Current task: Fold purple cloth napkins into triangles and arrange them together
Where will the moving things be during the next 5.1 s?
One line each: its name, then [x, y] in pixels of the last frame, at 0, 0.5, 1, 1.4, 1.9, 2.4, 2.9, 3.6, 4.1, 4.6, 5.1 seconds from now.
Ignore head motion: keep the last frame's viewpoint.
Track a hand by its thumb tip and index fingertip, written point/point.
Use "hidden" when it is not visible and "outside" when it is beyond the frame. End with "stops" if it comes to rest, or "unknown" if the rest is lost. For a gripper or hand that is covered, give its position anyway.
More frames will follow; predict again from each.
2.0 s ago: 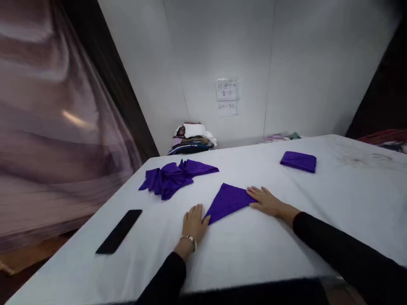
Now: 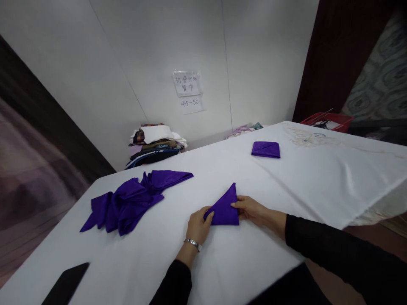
left hand: [212, 213]/[214, 208] [212, 212]/[214, 208] [207, 210]/[205, 205] [206, 212]/[204, 206] [203, 213]/[201, 209] [204, 215]/[200, 210] [200, 214]/[200, 209] [235, 227]/[224, 206] [235, 227]/[224, 206] [234, 227]/[224, 206] [226, 226]/[223, 206]
right hand: [230, 205]/[228, 203] [229, 191]/[232, 193] [231, 193]/[234, 195] [231, 192]/[235, 194] [233, 193]/[236, 198] [234, 193]/[237, 199] [234, 193]/[237, 199] [220, 197]/[218, 191] [220, 201]/[216, 192] [229, 186]/[227, 179] [240, 200]/[228, 194]

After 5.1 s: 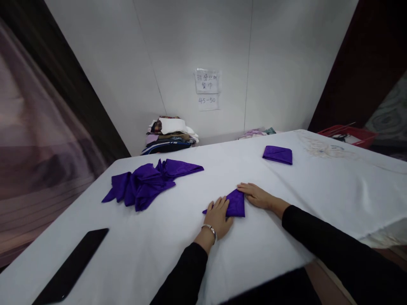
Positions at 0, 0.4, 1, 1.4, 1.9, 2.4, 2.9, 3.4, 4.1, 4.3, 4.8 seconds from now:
purple cloth napkin: [231, 204] [230, 197] [214, 192] [212, 191] [212, 191] [212, 191] [211, 193] [210, 192] [210, 188] [209, 188] [208, 191]
left hand: [231, 219]/[230, 201] [219, 201]/[220, 201] [202, 192]/[199, 189] [216, 202]/[213, 189] [219, 200]/[210, 188] [195, 208]/[187, 199] [195, 204]/[196, 200] [193, 207]/[195, 195] [188, 201]/[192, 199] [187, 202]/[193, 196] [217, 196]/[210, 185]
right hand: [248, 197]/[236, 190] [247, 198]/[236, 189] [233, 190]/[233, 191] [207, 204]/[203, 187] [219, 200]/[216, 186] [222, 201]/[218, 187] [222, 201]/[219, 187] [221, 199]/[218, 186] stops

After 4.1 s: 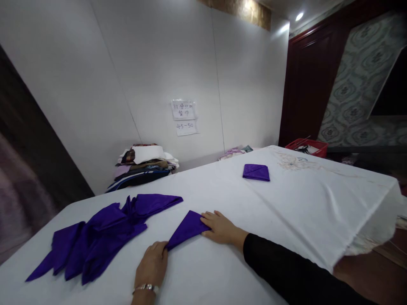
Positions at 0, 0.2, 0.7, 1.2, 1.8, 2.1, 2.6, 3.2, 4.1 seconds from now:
left hand: [164, 249]/[170, 245] [162, 251]/[170, 240] [199, 234]/[191, 220] [197, 236]/[193, 219] [202, 238]/[193, 215] [192, 243]/[182, 226] [193, 235]/[184, 220] [196, 231]/[186, 222] [197, 232]/[185, 221]
right hand: [203, 235]/[199, 219] [203, 235]/[199, 218] [203, 235]/[201, 217] [181, 236]/[183, 212] [183, 231]/[184, 215] [184, 233]/[184, 217] [185, 235]/[184, 219] [188, 230]/[185, 217] [198, 231]/[199, 210]

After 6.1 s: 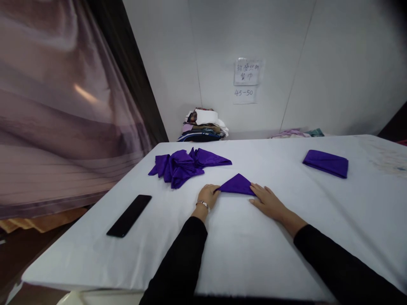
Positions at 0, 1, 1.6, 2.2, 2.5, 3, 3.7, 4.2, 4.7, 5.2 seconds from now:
purple cloth napkin: [237, 186] [236, 185] [236, 186] [236, 186] [236, 186] [235, 187] [247, 184] [247, 198] stops
left hand: [219, 191]/[221, 187] [216, 189]/[219, 187] [213, 192]/[218, 186] [223, 194]/[225, 184] [220, 193]/[223, 184] [220, 187]/[223, 181] [225, 189]/[223, 187] [226, 194]/[224, 195] stops
right hand: [251, 200]/[248, 187] [255, 194]/[249, 189] [254, 196]/[249, 191] [254, 196]/[249, 190] [258, 196]/[248, 190] [255, 198]/[246, 190] [268, 182]/[265, 175] [263, 189]/[261, 180] [263, 188]/[260, 180] [264, 184]/[262, 174]

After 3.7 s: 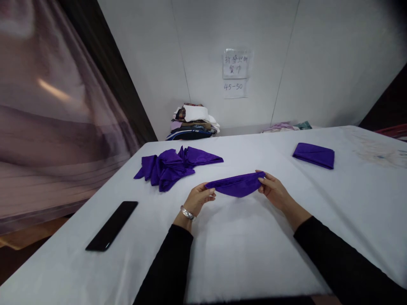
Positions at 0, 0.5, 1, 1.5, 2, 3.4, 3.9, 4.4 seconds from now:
purple cloth napkin: [237, 185] [239, 197] stops
left hand: [216, 190]/[214, 188] [217, 195]/[215, 195] [216, 194]/[218, 196] [216, 194]/[217, 196] [215, 193]/[217, 197] [252, 206]/[244, 188] [253, 205]/[244, 185] [245, 205]/[234, 189]
right hand: [259, 179]/[256, 172] [255, 186]/[253, 177] [255, 185]/[252, 177] [256, 181]/[254, 171] [254, 180]/[250, 172] [242, 185]/[239, 175] [239, 194]/[234, 181] unknown

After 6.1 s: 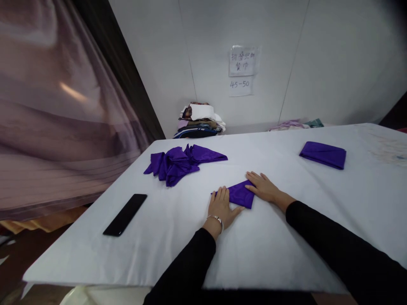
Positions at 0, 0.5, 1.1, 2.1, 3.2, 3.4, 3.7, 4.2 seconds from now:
purple cloth napkin: [239, 195] [239, 195] [239, 195] [238, 193] [233, 181] stops
left hand: [241, 207]/[229, 189] [227, 210]/[215, 193] [257, 203]/[243, 186] [228, 206]/[226, 188] [222, 183]/[216, 178] [230, 185]/[227, 175] [232, 194]/[232, 182] [234, 192]/[229, 179]

